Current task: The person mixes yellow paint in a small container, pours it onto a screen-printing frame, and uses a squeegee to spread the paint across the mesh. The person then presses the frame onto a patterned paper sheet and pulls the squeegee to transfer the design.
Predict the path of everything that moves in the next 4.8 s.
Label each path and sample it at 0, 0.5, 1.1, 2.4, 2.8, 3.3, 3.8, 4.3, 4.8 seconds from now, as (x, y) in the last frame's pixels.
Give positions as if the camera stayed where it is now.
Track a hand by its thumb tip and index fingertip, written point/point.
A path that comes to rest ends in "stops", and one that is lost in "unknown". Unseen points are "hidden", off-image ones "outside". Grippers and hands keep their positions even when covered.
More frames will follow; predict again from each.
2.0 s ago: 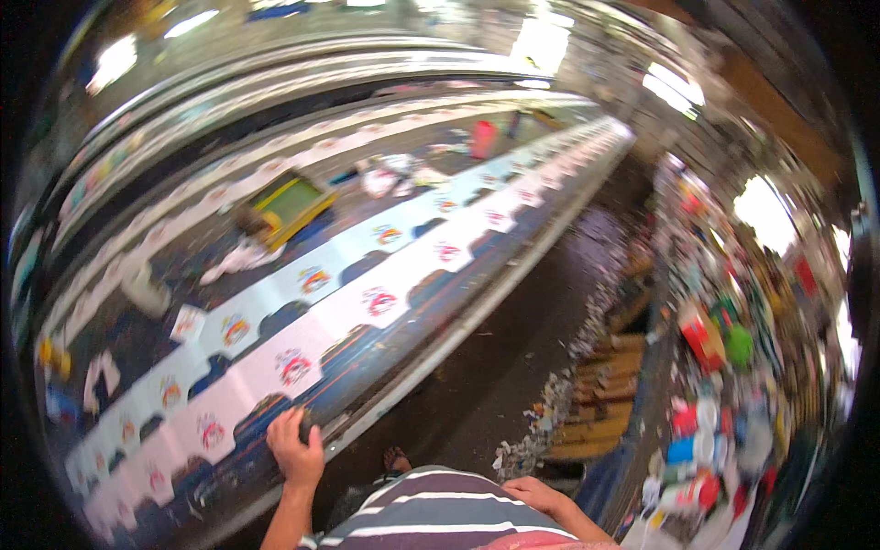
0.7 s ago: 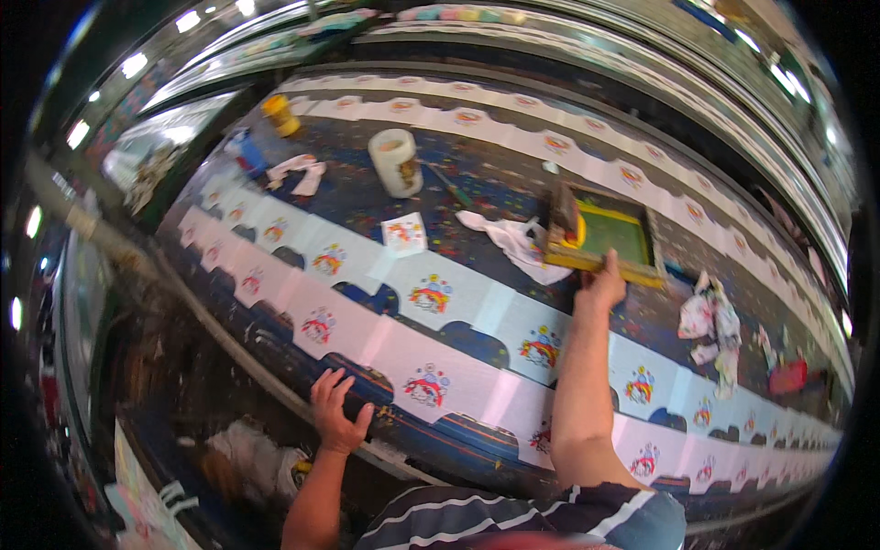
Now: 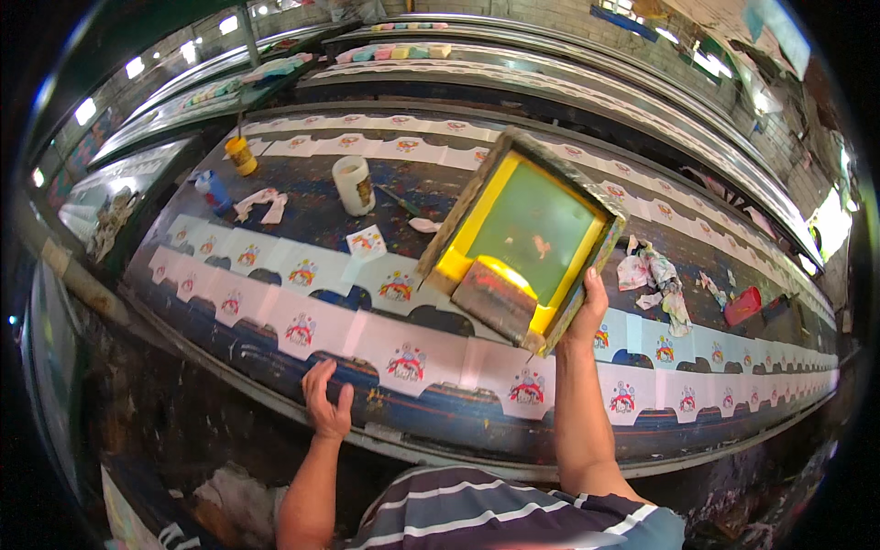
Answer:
wooden screen frame with yellow-edged green mesh: (527, 236) (279, 406) (159, 386) (209, 252) (208, 271) (206, 276) (197, 291) (221, 483) outside
wooden squeegee with yellow paint: (495, 298) (316, 464) (199, 428) (174, 268) (173, 277) (172, 281) (166, 303) (187, 465) outside
yellow paint jar: (241, 155) (241, 155) (241, 155) (241, 155) (249, 151) (224, 144) (148, 178) (152, 285) (234, 356)
long paint stirring stick: (239, 121) (239, 121) (239, 121) (239, 121) (239, 122) (216, 119) (175, 161) (125, 233) (195, 296)
left hand: (348, 383)/(331, 361) (256, 436)/(276, 417) (179, 437)/(187, 422) (228, 196)/(221, 178) (267, 171)/(261, 151) (247, 157)/(239, 142) (168, 192)/(168, 172) (175, 297)/(176, 267) (262, 358)/(273, 313)
right hand: (588, 270)/(576, 256) (400, 374)/(387, 361) (248, 383)/(251, 383) (232, 351)/(250, 340) (199, 367)/(225, 363) (196, 373)/(221, 372) (238, 396)/(248, 380) (287, 542)/(292, 525) outside

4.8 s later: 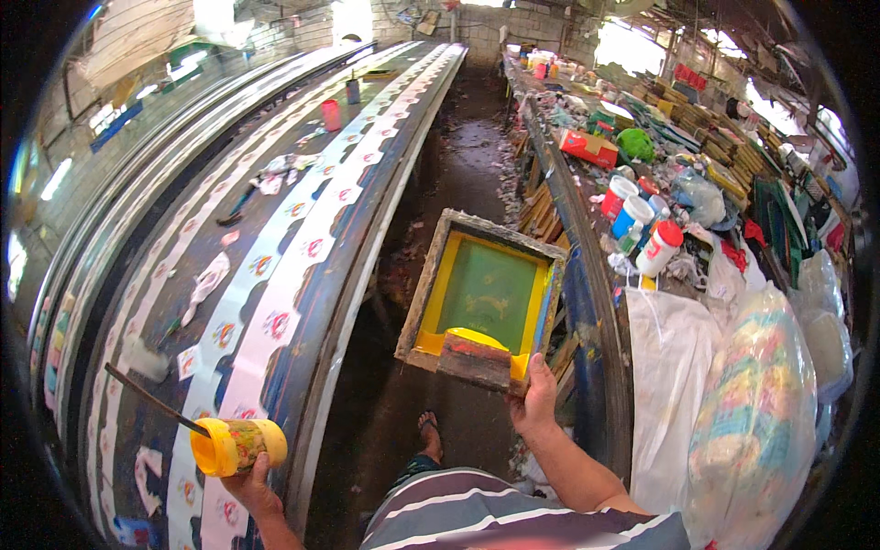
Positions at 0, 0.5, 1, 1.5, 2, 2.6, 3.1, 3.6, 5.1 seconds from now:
wooden screen frame with yellow-edged green mesh: (484, 300) (526, 237) (510, 174) (512, 121) (515, 112) (515, 86) (541, 81) stops
wooden squeegee with yellow paint: (476, 359) (513, 273) (502, 194) (503, 131) (504, 115) (506, 89) (528, 80) (534, 87) (540, 75)
yellow paint jar: (238, 446) (352, 214) (418, 128) (418, 101) (444, 80) (447, 69) (480, 59) (509, 57) (526, 68)
long paint stirring stick: (157, 400) (333, 140) (415, 75) (414, 64) (443, 51) (445, 47) (482, 41) (513, 42) (533, 56)
left hand: (262, 458)/(220, 435) (363, 258)/(330, 235) (420, 162)/(398, 147) (420, 127)/(399, 122) (443, 99)/(428, 92) (446, 85)/(433, 80) (480, 71)/(476, 67) (509, 66)/(509, 62) (524, 79)/(529, 74)
right hand: (538, 354)/(518, 352) (564, 267)/(551, 268) (538, 191)/(531, 193) (529, 125)/(523, 130) (526, 115)/(522, 117) (522, 88)/(519, 90) (539, 80)/(538, 83) (543, 89)/(541, 91) (540, 77)/(544, 76)

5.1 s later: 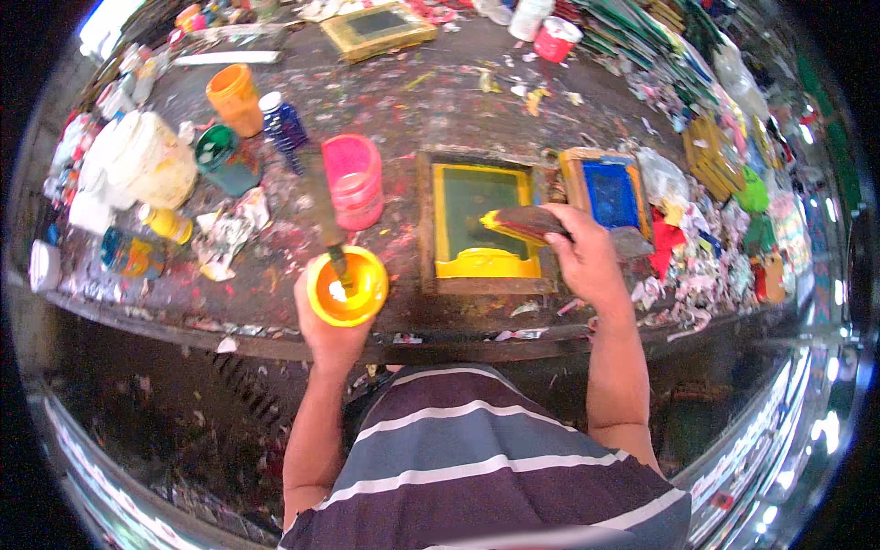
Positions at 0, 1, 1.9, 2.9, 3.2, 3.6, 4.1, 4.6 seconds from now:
wooden squeegee with yellow paint: (527, 224) (498, 274) hidden (501, 272) (501, 272) (501, 272) (501, 272) hidden
yellow paint jar: (346, 285) (366, 277) (332, 285) (438, 355) (516, 361) (614, 363) (684, 387) (719, 387)
long paint stirring stick: (325, 213) (372, 215) (401, 366) (592, 389) (647, 423) (681, 479) (686, 488) (716, 471)
left hand: (375, 295)/(322, 261) (382, 288)/(329, 258) (345, 290)/(284, 269) (441, 352)/(411, 328) (520, 367)/(515, 335) (598, 384)/(626, 340) (668, 400)/(693, 370) (707, 392)/(730, 371)
right hand: (550, 236)/(544, 207) (520, 288)/(508, 265) (403, 397)/(403, 375) (643, 382)/(641, 372) (681, 437)/(681, 429) (687, 504)/(690, 499) (685, 529)/(686, 524) (720, 507)/(720, 504)

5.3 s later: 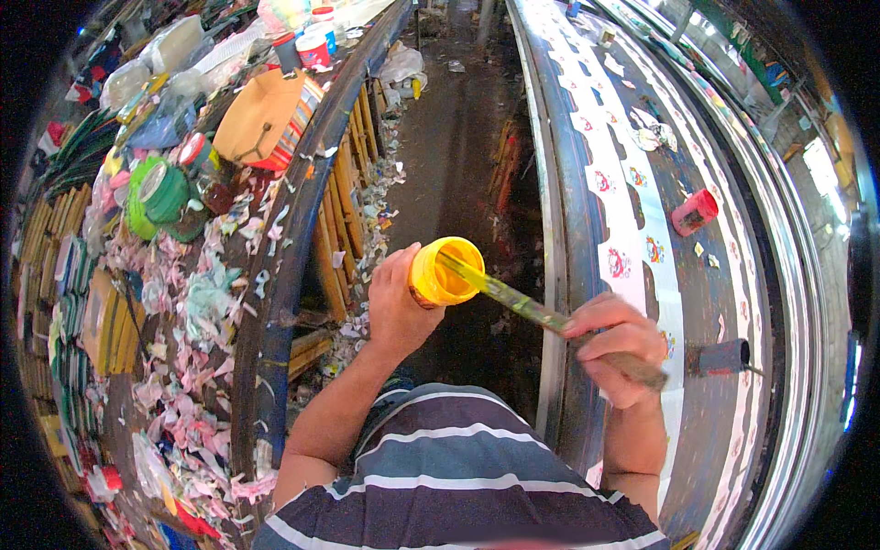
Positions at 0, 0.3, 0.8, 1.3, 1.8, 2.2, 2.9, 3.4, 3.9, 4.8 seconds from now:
yellow paint jar: (445, 272) (464, 205) (497, 135) (490, 118) (497, 111) (525, 103) (619, 149) (620, 151) (613, 152) (604, 143)
long paint stirring stick: (550, 319) (564, 250) (609, 154) (762, 216) (747, 207) (726, 213) (749, 235) (724, 219) (727, 226) (723, 273)
left hand: (438, 292)/(416, 246) (457, 228)/(442, 180) (499, 154)/(488, 108) (492, 138)/(489, 97) (498, 135)/(498, 94) (524, 130)/(533, 92) (611, 168)/(629, 132) (612, 171)/(632, 133) (603, 171)/(626, 132) (597, 163)/(616, 126)
right hand: (578, 365)/(585, 356) (584, 294)/(590, 289) (680, 180)/(676, 184) (784, 250)/(782, 247) (757, 201)/(758, 202) (734, 206)/(733, 207) (770, 244)/(770, 239) (724, 243)/(722, 216) (724, 251)/(728, 233) (738, 306)/(741, 301)

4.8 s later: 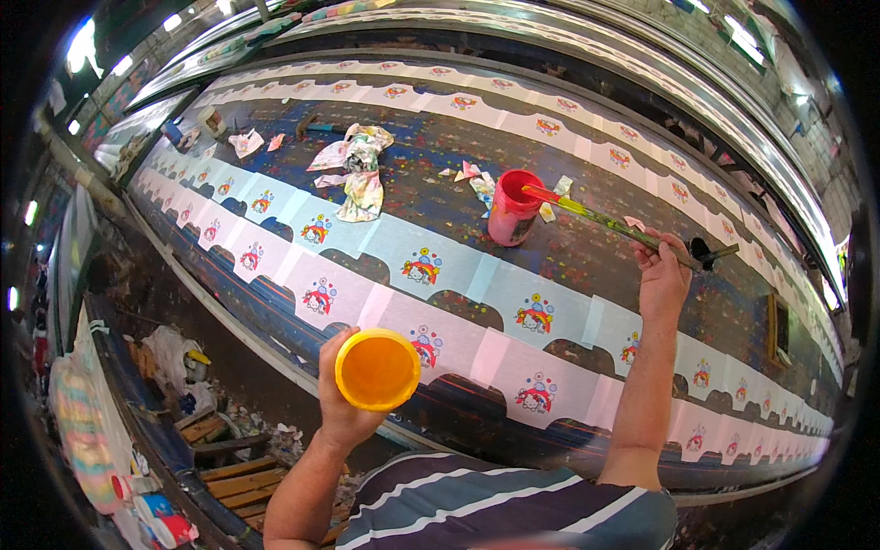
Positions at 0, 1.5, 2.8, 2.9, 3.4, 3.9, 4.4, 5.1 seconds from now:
yellow paint jar: (377, 368) (297, 536) outside outside outside outside outside outside
long paint stirring stick: (610, 224) outside outside outside outside hidden hidden hidden
left hand: (403, 388)/(353, 334) (313, 524)/(262, 548) outside outside outside outside outside outside
right hand: (663, 243)/(660, 232) outside outside outside outside unknown

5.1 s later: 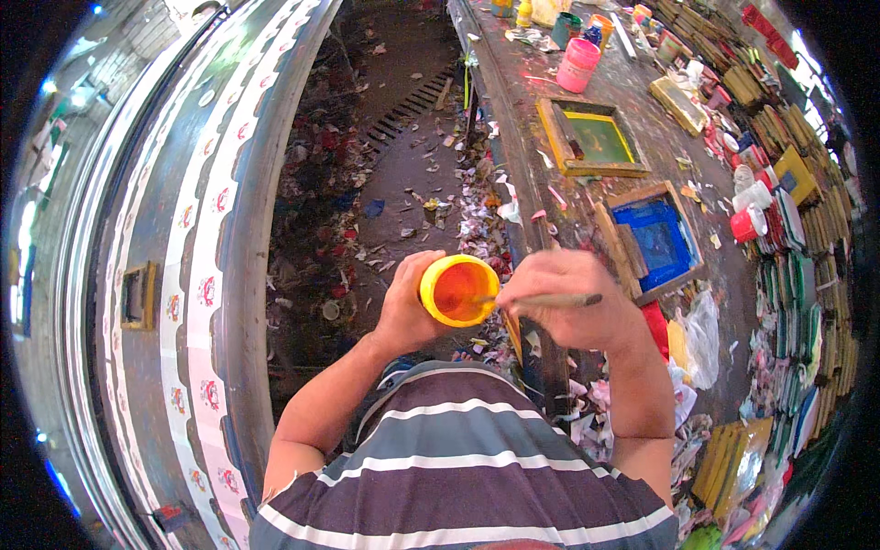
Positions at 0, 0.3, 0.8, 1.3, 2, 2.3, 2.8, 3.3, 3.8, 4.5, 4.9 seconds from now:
yellow paint jar: (459, 290) (447, 243) (448, 130) (513, 84) (523, 91) stops
long paint stirring stick: (533, 300) (510, 221) (469, 107) (555, 57) (523, 47) (529, 47) (533, 44) (534, 48) (522, 53) (517, 53) (506, 52)
left hand: (465, 313)/(444, 254) (450, 263)/(432, 208) (450, 153)/(442, 102) (508, 101)/(514, 61) (506, 98)/(538, 87) stops
right hand: (513, 315)/(496, 299) (491, 240)/(466, 220) (458, 115)/(451, 98) (538, 57)/(540, 46) (519, 49)/(520, 41) (521, 48)/(525, 45) (520, 46)/(525, 43) (520, 49)/(525, 45) (512, 54)/(516, 47) (509, 57)/(516, 45) (504, 54)/(509, 45)

